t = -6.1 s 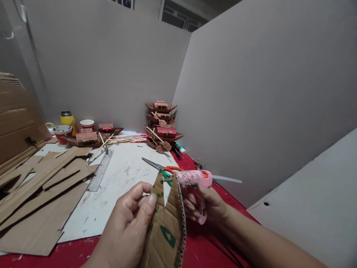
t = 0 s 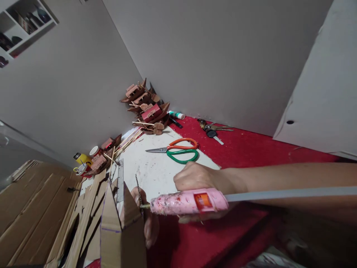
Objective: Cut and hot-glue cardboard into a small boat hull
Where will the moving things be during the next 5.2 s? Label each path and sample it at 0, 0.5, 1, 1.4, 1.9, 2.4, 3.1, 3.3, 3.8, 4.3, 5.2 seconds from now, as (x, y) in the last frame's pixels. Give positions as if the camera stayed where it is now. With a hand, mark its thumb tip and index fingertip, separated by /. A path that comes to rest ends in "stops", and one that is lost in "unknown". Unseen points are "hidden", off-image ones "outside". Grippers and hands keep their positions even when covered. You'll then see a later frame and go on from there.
pink hot glue gun: (191, 203) (187, 191) (171, 160) (169, 160) (180, 158) stops
cardboard boat hull piece with green print: hidden hidden hidden (157, 224) (165, 225) (172, 224) (178, 226) (177, 227) stops
right hand: (178, 216)/(194, 203) (176, 207)/(189, 198) (171, 167)/(176, 160) (165, 164)/(164, 154) (153, 188)/(148, 191) (156, 185)/(158, 192) (154, 186)/(163, 193) (155, 186)/(164, 194) (155, 186)/(162, 194) (155, 186)/(161, 194) (154, 186)/(159, 194)

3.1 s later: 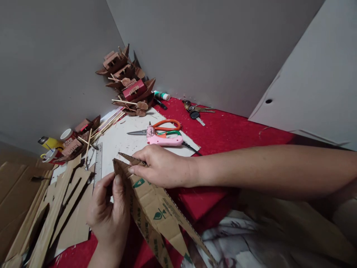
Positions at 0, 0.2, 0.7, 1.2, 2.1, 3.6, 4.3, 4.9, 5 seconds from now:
cardboard boat hull piece with green print: (155, 207) (154, 208) (154, 210) (154, 209) (155, 210) (157, 207) (161, 206) stops
left hand: (120, 181)/(117, 173) (121, 181)/(117, 175) (120, 178)/(119, 175) (118, 176)/(119, 175) (119, 177)/(116, 177) (122, 173)/(118, 171) (131, 169)/(128, 167) (125, 167)/(126, 169) (120, 166)/(125, 169)

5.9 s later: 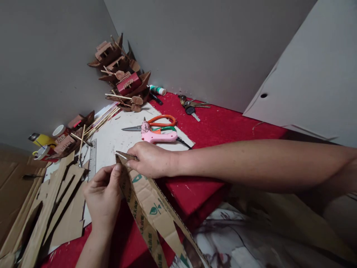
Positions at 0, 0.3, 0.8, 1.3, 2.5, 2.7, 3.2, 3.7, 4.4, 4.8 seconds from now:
cardboard boat hull piece with green print: (150, 203) (149, 203) (146, 205) (145, 209) (139, 221) (139, 219) (144, 204) stops
left hand: (121, 166)/(121, 168) (121, 166)/(121, 167) (118, 164)/(121, 175) (117, 166)/(119, 177) (116, 171)/(120, 183) (115, 168)/(121, 179) (122, 171)/(124, 169) (124, 170)/(126, 172) (121, 167)/(124, 169) (123, 167)/(125, 167)
right hand: (129, 164)/(132, 170) (129, 163)/(134, 170) (127, 164)/(133, 169) (125, 166)/(132, 170) (118, 173)/(121, 173) (118, 170)/(121, 171) (124, 157)/(126, 162) (126, 157)/(127, 163) (130, 164)/(134, 165) (129, 164)/(136, 164)

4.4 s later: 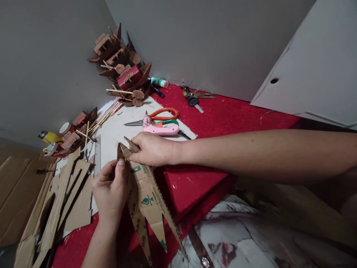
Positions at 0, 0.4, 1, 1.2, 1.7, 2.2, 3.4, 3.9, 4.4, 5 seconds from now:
cardboard boat hull piece with green print: (145, 194) (147, 194) (145, 199) (146, 199) (146, 200) (146, 201) (147, 202) (138, 185) (139, 184) (144, 187)
left hand: (123, 161)/(126, 163) (125, 161)/(127, 161) (114, 158)/(122, 158) (114, 156)/(124, 153) (119, 153)/(132, 154) (112, 157)/(119, 155) (116, 162)/(122, 165) unknown
right hand: (131, 158)/(136, 159) (131, 158)/(137, 158) (130, 162)/(132, 164) (130, 164)/(133, 165) (131, 166)/(131, 168) (130, 165)/(133, 166) (130, 166)/(134, 166) (130, 150)/(129, 152) (129, 148)/(125, 148) (130, 155)/(131, 157)

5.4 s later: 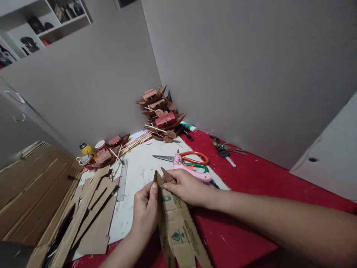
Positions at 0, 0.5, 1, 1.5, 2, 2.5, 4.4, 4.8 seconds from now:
cardboard boat hull piece with green print: (176, 225) (174, 224) (170, 223) (160, 218) (164, 224) (171, 231) (174, 228) (174, 226)
left hand: (158, 182)/(167, 191) (152, 187)/(157, 183) (152, 181)/(162, 177) (144, 179)/(149, 171) (147, 180)/(156, 175) (148, 183)/(154, 178) unknown
right hand: (163, 187)/(162, 189) (161, 191)/(158, 193) (161, 190)/(159, 190) (158, 180)/(157, 181) (160, 182)/(159, 184) (163, 185)/(163, 190) (164, 182)/(166, 187) (164, 182)/(163, 185)

